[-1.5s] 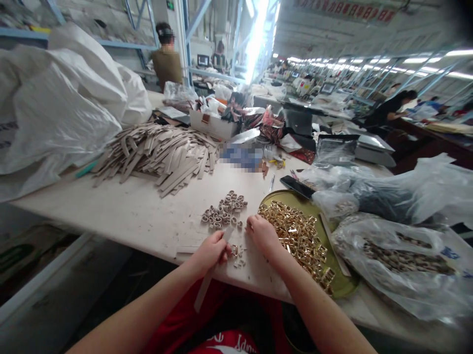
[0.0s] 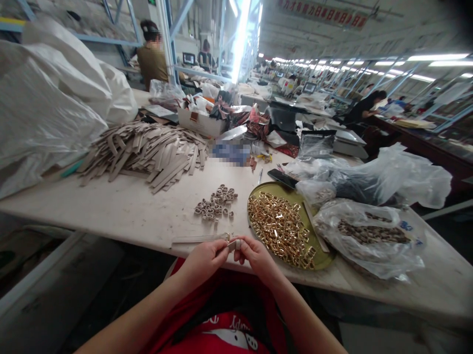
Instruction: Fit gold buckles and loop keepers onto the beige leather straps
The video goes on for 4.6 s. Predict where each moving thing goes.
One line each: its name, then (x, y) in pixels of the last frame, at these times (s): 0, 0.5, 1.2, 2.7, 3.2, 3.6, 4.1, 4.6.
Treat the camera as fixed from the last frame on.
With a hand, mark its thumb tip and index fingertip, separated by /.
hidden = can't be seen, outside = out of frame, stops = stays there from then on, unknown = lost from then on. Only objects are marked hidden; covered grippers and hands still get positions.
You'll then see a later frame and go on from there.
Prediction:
beige leather strap: (225, 249) (229, 256) (229, 244) (228, 252) (232, 258) (233, 266) (230, 275) (225, 262)
gold buckle: hidden hidden (256, 224) (237, 252) (240, 254) (234, 262) (232, 273) hidden
left hand: (231, 249)/(232, 260) (235, 259)/(237, 269) (231, 243)/(234, 248) (242, 259)/(238, 259) (236, 263)/(239, 269) (239, 268)/(235, 274) (236, 278)/(229, 285) (236, 266)/(227, 264)
right hand: (237, 241)/(230, 244) (237, 255)/(227, 256) (258, 228)/(257, 230) (240, 260)/(240, 253) (244, 252)/(244, 252) (242, 261)/(242, 269) (239, 268)/(240, 282) (238, 258)/(237, 271)

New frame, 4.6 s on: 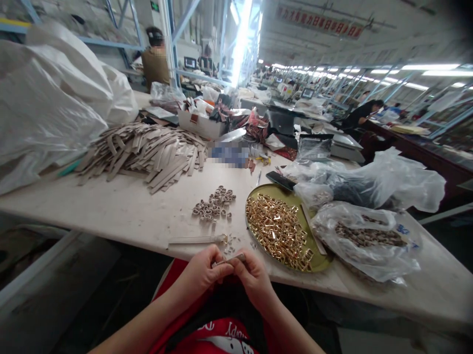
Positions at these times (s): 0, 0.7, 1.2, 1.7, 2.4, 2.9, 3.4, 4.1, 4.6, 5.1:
beige leather strap: (222, 263) (216, 242) hidden hidden (235, 259) (235, 260) (235, 263) (236, 268) (237, 263) (234, 267)
small beige loop keeper: hidden hidden (341, 225) (325, 224) (242, 254) (237, 258) (238, 261) (238, 264) (240, 260) (236, 263)
left hand: (233, 267)/(224, 265) (224, 243)/(223, 246) unknown
right hand: (234, 258)/(234, 272) (237, 220)/(238, 218) (348, 227)/(346, 227) (328, 226)/(321, 219) (245, 255)/(237, 244) (241, 262)/(233, 248) (242, 268)/(233, 249) (240, 267)/(238, 263) (243, 262)/(239, 257) (239, 267)/(239, 270)

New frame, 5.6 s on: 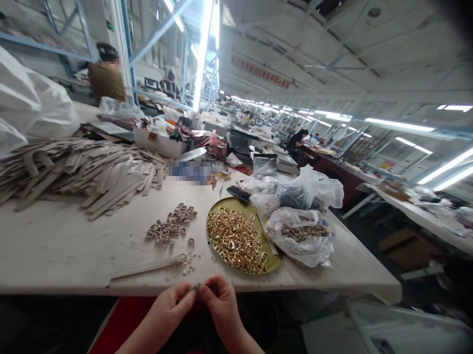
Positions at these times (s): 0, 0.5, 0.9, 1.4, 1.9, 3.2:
beige leather strap: (192, 290) (192, 294) (190, 297) (191, 303) (196, 308) hidden
small beige loop keeper: (197, 286) (197, 291) (193, 294) (197, 296) (199, 304) hidden
left hand: (198, 293)/(196, 303) (194, 295)/(191, 309) (190, 299)/(189, 313) (198, 302)/(192, 312) (198, 307)/(197, 321) (204, 286)/(210, 289)
right hand: (199, 291)/(203, 293) (201, 290)/(201, 298) (193, 297)/(193, 298) (200, 297)/(198, 297) (201, 299)/(195, 301) (203, 278)/(197, 277)

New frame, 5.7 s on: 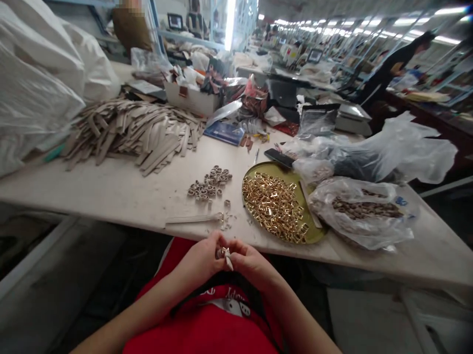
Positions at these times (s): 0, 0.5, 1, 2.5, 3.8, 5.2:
beige leather strap: (227, 259) (213, 309) (204, 297) (224, 271) (207, 227) hidden
gold buckle: (224, 252) (219, 294) (217, 283) hidden hidden hidden
left hand: (229, 261)/(225, 249) (225, 279)/(224, 276) (222, 284)/(213, 293) (226, 266)/(219, 283) (217, 238)/(211, 247) (128, 174)/(130, 174)
right hand: (229, 256)/(225, 249) (226, 286)/(233, 276) (225, 267)/(233, 265) (230, 266)/(232, 265) (221, 231)/(214, 230) (199, 216)/(188, 210)

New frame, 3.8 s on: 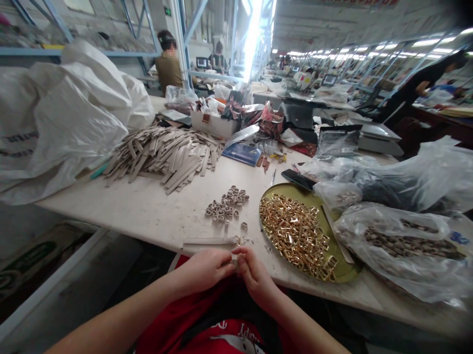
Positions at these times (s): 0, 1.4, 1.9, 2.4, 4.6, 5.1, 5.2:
beige leather strap: (233, 261) hidden hidden (130, 212) stops
beige leather strap: hidden hidden (174, 175) (192, 283) hidden hidden hidden
left hand: (235, 266)/(228, 275) (155, 193)/(156, 192) (173, 180)/(170, 181) (226, 238)/(222, 238) unknown
right hand: (240, 259)/(232, 256) (216, 238)/(206, 231) (254, 223)/(251, 217) (247, 227)/(242, 227) unknown

